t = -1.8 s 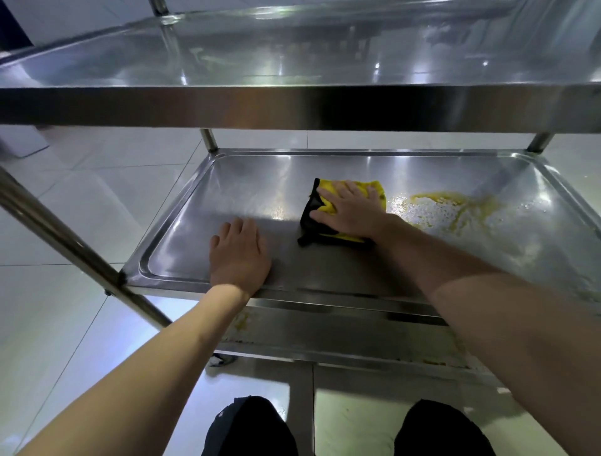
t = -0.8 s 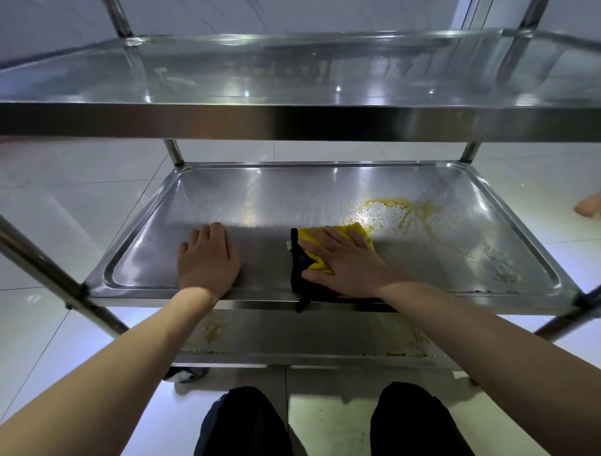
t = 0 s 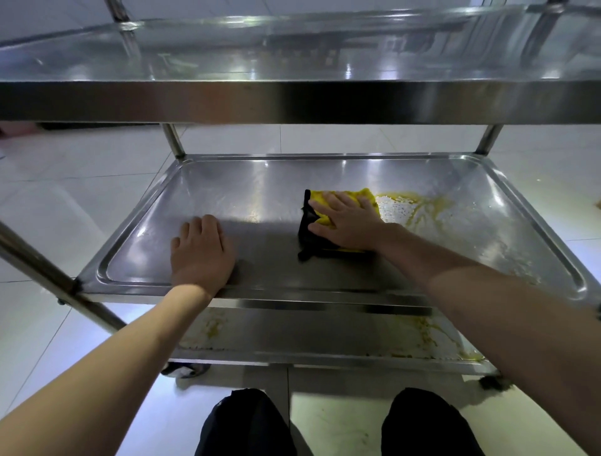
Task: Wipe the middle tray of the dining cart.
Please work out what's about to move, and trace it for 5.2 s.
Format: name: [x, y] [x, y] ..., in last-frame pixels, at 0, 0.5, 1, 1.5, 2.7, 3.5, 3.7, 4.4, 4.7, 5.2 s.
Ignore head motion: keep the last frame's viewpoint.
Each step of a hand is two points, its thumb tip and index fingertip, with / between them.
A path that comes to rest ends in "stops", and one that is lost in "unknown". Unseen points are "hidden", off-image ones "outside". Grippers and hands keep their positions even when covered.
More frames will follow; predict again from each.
yellow and black cleaning cloth: [338, 223] [355, 257] [358, 260] [315, 257] [393, 264] [382, 209] [383, 213] [397, 259] [396, 238] [395, 211]
left hand: [219, 235]/[214, 236] [218, 237]/[212, 235] [219, 237]/[215, 236] [215, 233]/[210, 236] [327, 250]/[323, 245] [331, 255]/[325, 250] [330, 252]/[325, 247] [331, 252]/[323, 247] [332, 254]/[322, 247] [325, 252]/[320, 248]
right hand: [310, 224]/[312, 199] [328, 267]/[324, 232] [324, 275]/[324, 233] [285, 277]/[287, 235] [368, 271]/[364, 235] [356, 206]/[359, 185] [357, 210]/[359, 189] [371, 265]/[366, 231] [369, 237]/[368, 209] [370, 209]/[372, 187]

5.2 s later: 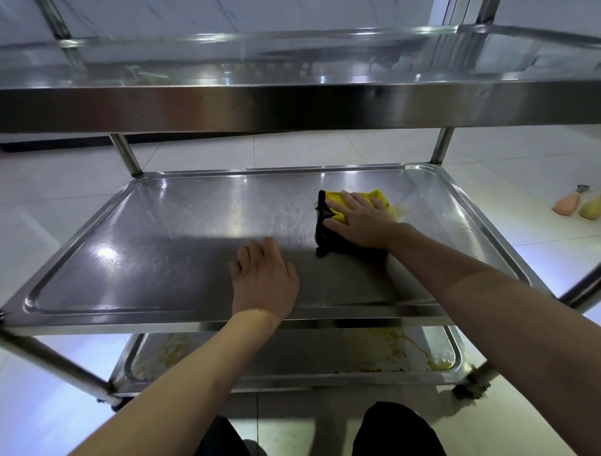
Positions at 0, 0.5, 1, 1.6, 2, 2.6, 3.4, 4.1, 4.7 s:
yellow and black cleaning cloth: [352, 221] [358, 268] [370, 256] [381, 222] [380, 260] [381, 268] [416, 266] [418, 252] [409, 220]
left hand: [278, 266]/[272, 263] [281, 267]/[273, 261] [286, 271]/[280, 263] [282, 268]/[276, 264] [283, 266]/[275, 259] [280, 266]/[272, 259] [332, 265]/[323, 252] [362, 266]/[356, 260] [356, 265]/[352, 257]
right hand: [327, 220]/[330, 198] [330, 274]/[329, 239] [347, 257]/[343, 227] [357, 221]/[358, 199] [352, 264]/[351, 231] [358, 277]/[354, 240] [398, 274]/[393, 246] [394, 242]/[388, 220] [385, 214]/[382, 196]

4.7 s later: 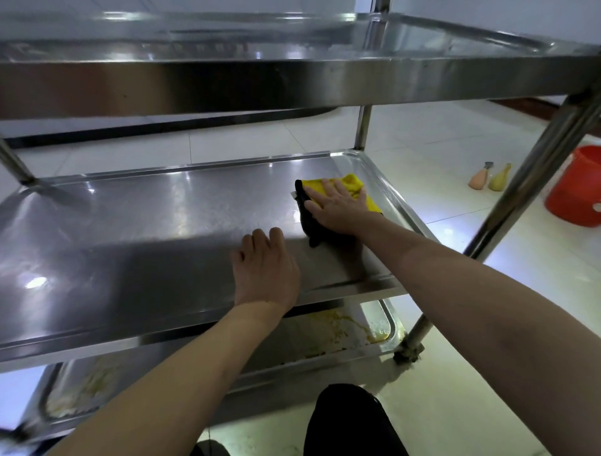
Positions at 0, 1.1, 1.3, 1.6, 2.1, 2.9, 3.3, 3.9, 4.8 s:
yellow and black cleaning cloth: [333, 207] [351, 209] [351, 203] [356, 216] [351, 244] [381, 229] [359, 195] [375, 219] [368, 211]
right hand: [310, 202]/[306, 185] [328, 202]/[325, 185] [328, 196]/[325, 180] [332, 212]/[327, 194] [316, 237]/[320, 214] [353, 220]/[350, 203] [336, 188]/[335, 178] [346, 215]/[347, 198] [339, 207]/[339, 188]

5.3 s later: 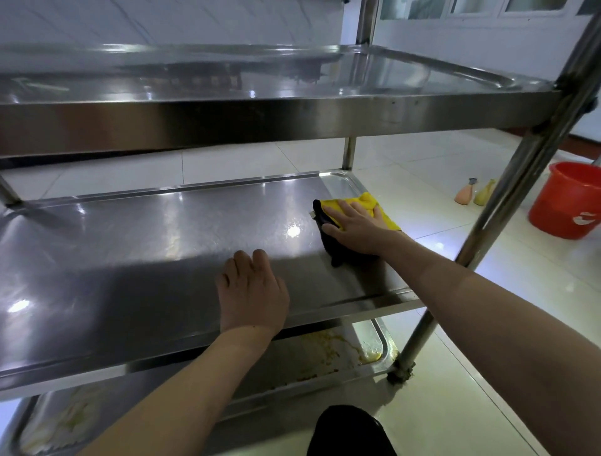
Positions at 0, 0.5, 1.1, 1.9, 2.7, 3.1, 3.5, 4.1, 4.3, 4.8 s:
yellow and black cleaning cloth: [353, 226] [347, 267] [384, 265] [349, 240] [341, 261] [318, 274] [313, 301] [341, 297] [371, 284] [323, 282]
left hand: [265, 282]/[258, 276] [267, 282]/[261, 273] [265, 279]/[258, 273] [269, 280]/[265, 273] [271, 276]/[264, 269] [261, 263]/[262, 254] [237, 279]/[242, 263] [209, 282]/[213, 278] [197, 283]/[198, 281] [177, 294]/[176, 289]
right hand: [326, 225]/[325, 206] [309, 267]/[316, 237] [351, 261]/[353, 237] [321, 232]/[317, 219] [317, 255]/[310, 232] [286, 273]/[276, 251] [288, 314]/[284, 273] [332, 302]/[324, 275] [348, 275]/[347, 254] [290, 280]/[295, 251]

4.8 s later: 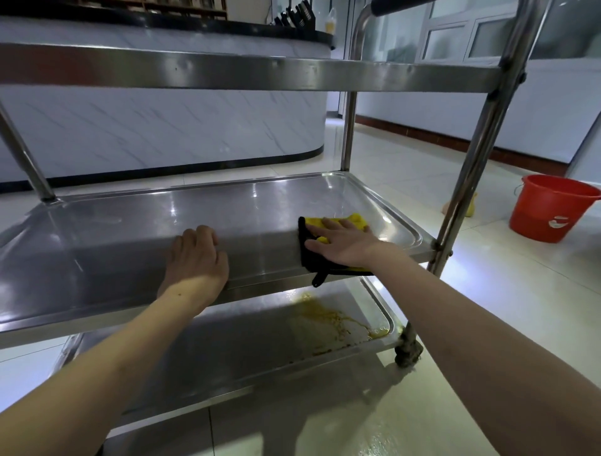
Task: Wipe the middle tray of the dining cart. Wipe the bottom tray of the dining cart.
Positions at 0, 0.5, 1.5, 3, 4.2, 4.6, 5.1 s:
yellow and black cleaning cloth: [335, 245] [288, 267] [246, 357] [136, 354] [93, 374] [99, 375] [102, 376]
left hand: [213, 249]/[213, 245] [206, 245]/[203, 243] [171, 319]/[182, 308] [1, 408]/[1, 400] outside outside outside
right hand: [307, 241]/[309, 223] [269, 274]/[265, 247] [243, 350]/[234, 324] [131, 327]/[139, 324] [84, 368]/[87, 353] [85, 379]/[83, 360] [89, 381]/[87, 361]

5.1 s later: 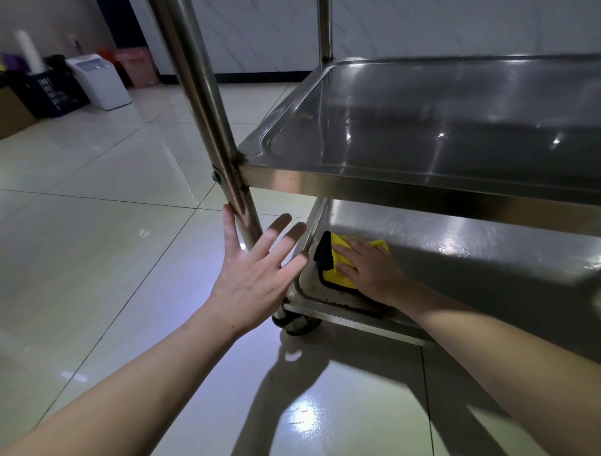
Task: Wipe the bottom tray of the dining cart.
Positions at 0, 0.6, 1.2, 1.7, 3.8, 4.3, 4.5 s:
yellow and black cleaning cloth: [347, 262] [347, 263] [345, 260] [340, 270] [325, 233] [311, 280] [309, 276]
left hand: [264, 267]/[282, 257] [274, 289]/[286, 260] [267, 254]/[262, 257] [257, 270]/[254, 269] unknown
right hand: [339, 262]/[335, 242] [339, 263]/[334, 244] [342, 266]/[341, 250] [331, 274]/[330, 260] [304, 232]/[306, 219] [288, 287]/[280, 276] [291, 280]/[284, 263]

